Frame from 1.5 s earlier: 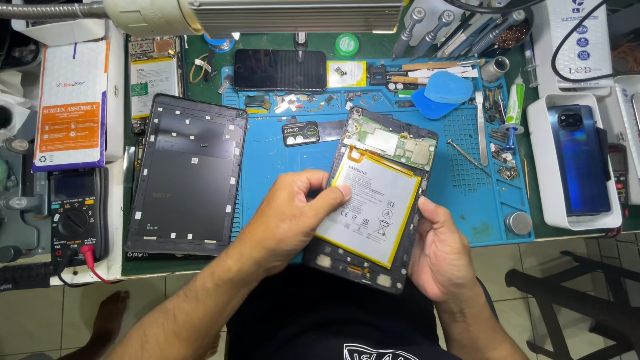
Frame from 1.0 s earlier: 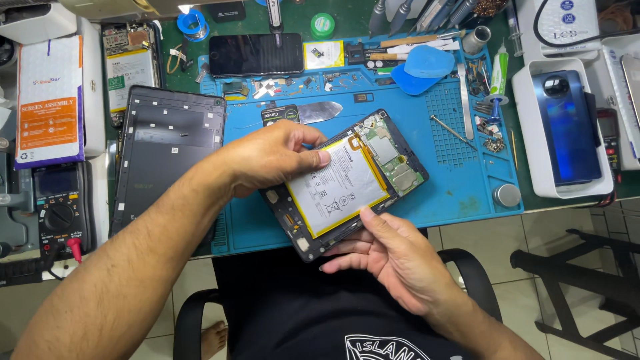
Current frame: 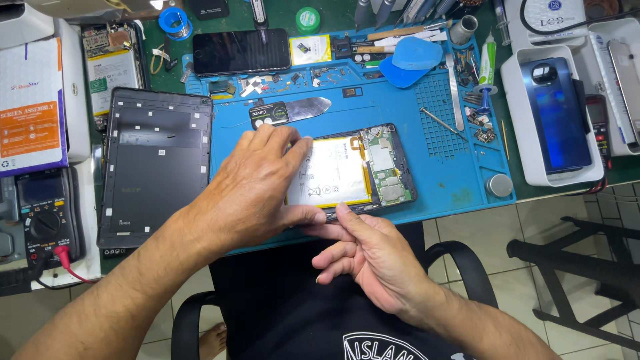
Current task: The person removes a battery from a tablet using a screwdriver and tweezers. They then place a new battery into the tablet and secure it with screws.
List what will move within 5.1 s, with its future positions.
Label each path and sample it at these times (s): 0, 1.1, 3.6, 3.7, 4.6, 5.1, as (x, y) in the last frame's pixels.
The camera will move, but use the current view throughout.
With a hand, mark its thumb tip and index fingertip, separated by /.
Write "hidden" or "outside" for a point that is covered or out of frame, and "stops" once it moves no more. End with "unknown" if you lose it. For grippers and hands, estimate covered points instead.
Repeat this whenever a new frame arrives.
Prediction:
gray precision screwdriver: hidden hidden (433, 5) (446, 98) (427, 100) (420, 100)
left hand: (324, 219)/(305, 155) (322, 219)/(304, 151) (326, 211)/(298, 175) stops
right hand: (339, 207)/(314, 220) (390, 222)/(368, 232) (449, 3)/outside (440, 95)/(456, 74) (401, 112)/(425, 75) (393, 112)/(415, 79)

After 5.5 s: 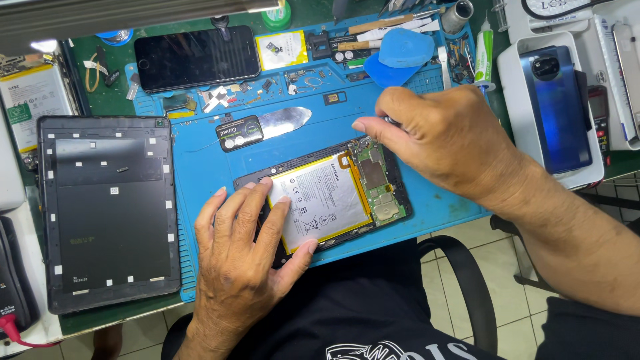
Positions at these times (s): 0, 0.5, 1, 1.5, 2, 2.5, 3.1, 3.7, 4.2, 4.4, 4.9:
gray precision screwdriver: (394, 123) (395, 122) (397, 121) (398, 120) (404, 122) (393, 122) (370, 134) (369, 132) (374, 132) (376, 128) (386, 110)
left hand: (314, 238)/(283, 204) (314, 239)/(285, 204) (314, 239)/(284, 202) (317, 235)/(279, 184) (319, 238)/(272, 172) (317, 238)/(272, 175) (316, 238)/(272, 176) (316, 243)/(269, 178) (318, 246)/(273, 178) (325, 244)/(274, 178) (244, 148)/(222, 136)
right hand: (361, 126)/(398, 124) (368, 128)/(392, 123) (364, 130)/(395, 123) (375, 123)/(387, 120) (380, 122)/(389, 108) (365, 117)/(384, 122) (355, 138)/(362, 127) (356, 146)/(345, 119) (364, 147)/(354, 121) (370, 141)/(370, 128) (369, 120)/(377, 108)

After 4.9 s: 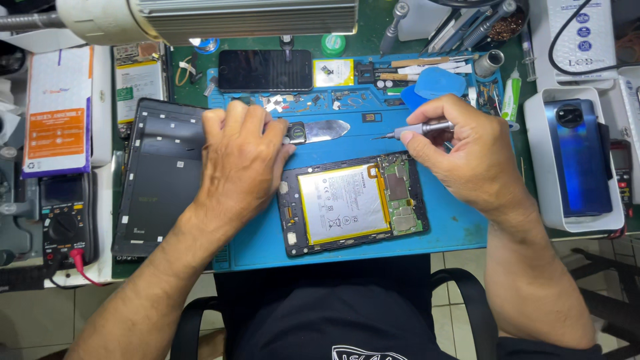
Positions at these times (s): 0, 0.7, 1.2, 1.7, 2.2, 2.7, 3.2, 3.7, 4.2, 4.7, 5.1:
gray precision screwdriver: (417, 130) (415, 136) (411, 137) (405, 138) (420, 141) (423, 149) hidden hidden hidden (398, 158) (402, 142)
metal pry blade with black label: (310, 131) (312, 133) (338, 105) stops
left hand: (292, 148)/(277, 134) (301, 143)/(283, 127) (309, 91)/(308, 102) (359, 146)/(349, 141) (334, 130)/(327, 139) (358, 206)/(329, 164) (358, 212)/(332, 159) (358, 213)/(332, 160) (356, 214)/(332, 161) (355, 214)/(331, 160) (344, 188)/(327, 155)
right hand: (401, 137)/(410, 128) (402, 139)/(407, 126) (396, 142)/(403, 133) (390, 142)/(398, 132) (407, 141)/(415, 136) (410, 145)/(422, 147) (389, 160)/(397, 152) (388, 168)/(407, 163) (385, 173)/(393, 158) (397, 172)/(391, 155) (389, 151)/(391, 141)

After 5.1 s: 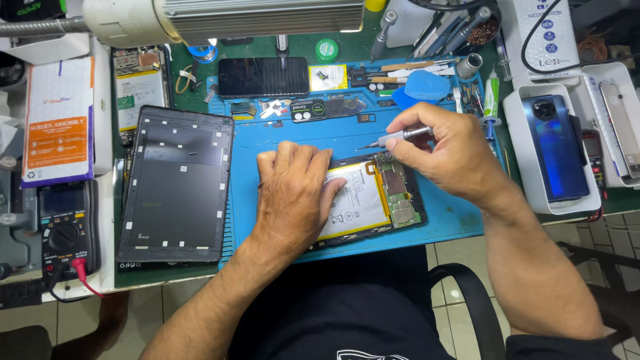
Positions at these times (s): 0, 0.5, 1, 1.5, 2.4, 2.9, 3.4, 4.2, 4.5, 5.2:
gray precision screwdriver: (400, 136) (415, 132) (430, 163) (426, 163) (427, 162) (436, 164) (439, 164) (435, 165) (439, 165) (425, 137)
small silver metal bracket: hidden hidden hidden hidden hidden (384, 174) (329, 122) (324, 132) stops
left hand: (347, 183)/(329, 153) (334, 139)/(331, 147) (367, 171)/(362, 157) (373, 170)/(369, 158) (375, 167)/(379, 147) (385, 159)/(382, 157) (320, 108)/(322, 116) (306, 126)/(304, 142) (311, 128)/(309, 136) (369, 221)/(334, 167)
right hand: (388, 145)/(389, 136) (402, 137)/(404, 127) (423, 160)/(425, 156) (419, 157)/(421, 154) (423, 156)/(423, 153) (430, 158)/(431, 155) (437, 156)/(436, 158) (433, 158)/(433, 158) (434, 160)/(433, 159) (434, 133)/(426, 133)

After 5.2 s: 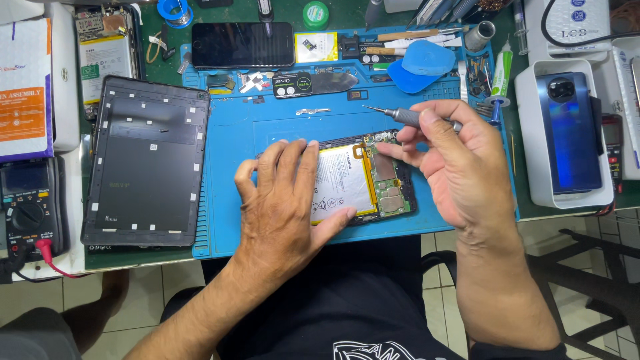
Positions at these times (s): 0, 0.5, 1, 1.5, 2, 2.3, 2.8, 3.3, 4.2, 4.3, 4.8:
gray precision screwdriver: (416, 119) (404, 115) (395, 115) (389, 110) (408, 103) (408, 103) (445, 154) stops
left hand: (352, 211)/(314, 151) (335, 229)/(279, 154) (335, 228)/(273, 154) (335, 229)/(272, 155) (333, 230)/(272, 154) (326, 224)/(292, 152) (263, 186)/(262, 158) (290, 213)/(285, 175) (307, 231)/(248, 165) stops
right hand: (426, 115)/(419, 114) (412, 113)/(402, 111) (403, 112)/(396, 111) (395, 106)/(389, 106) (418, 99)/(407, 100) (420, 101)/(412, 102) (441, 150)/(450, 144) (411, 141)/(396, 135) (322, 170)/(292, 123) (298, 172)/(272, 129) (265, 177)/(260, 130)

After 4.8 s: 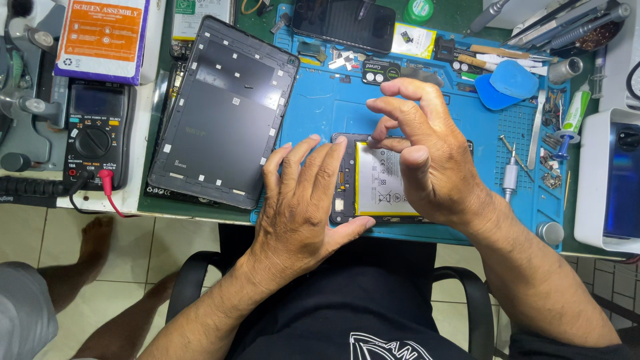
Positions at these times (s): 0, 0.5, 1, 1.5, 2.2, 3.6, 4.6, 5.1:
silver battery with yellow edges: (392, 180) (392, 180) (392, 180) (400, 180) (419, 198) (388, 174) (363, 159) (363, 154)
left hand: (373, 223)/(339, 143) (372, 222)/(338, 144) (371, 224)/(339, 143) (373, 222)/(364, 139) (390, 215)/(393, 208) (419, 194)/(411, 154) (389, 174)/(390, 173) (389, 171)/(386, 174)
right hand: (422, 156)/(370, 109) (435, 148)/(382, 100) (372, 145)/(352, 114) (431, 73)/(378, 90) (615, 167)/(517, 183) (442, 189)/(427, 183) (396, 203)/(395, 186) (391, 202)/(392, 189)

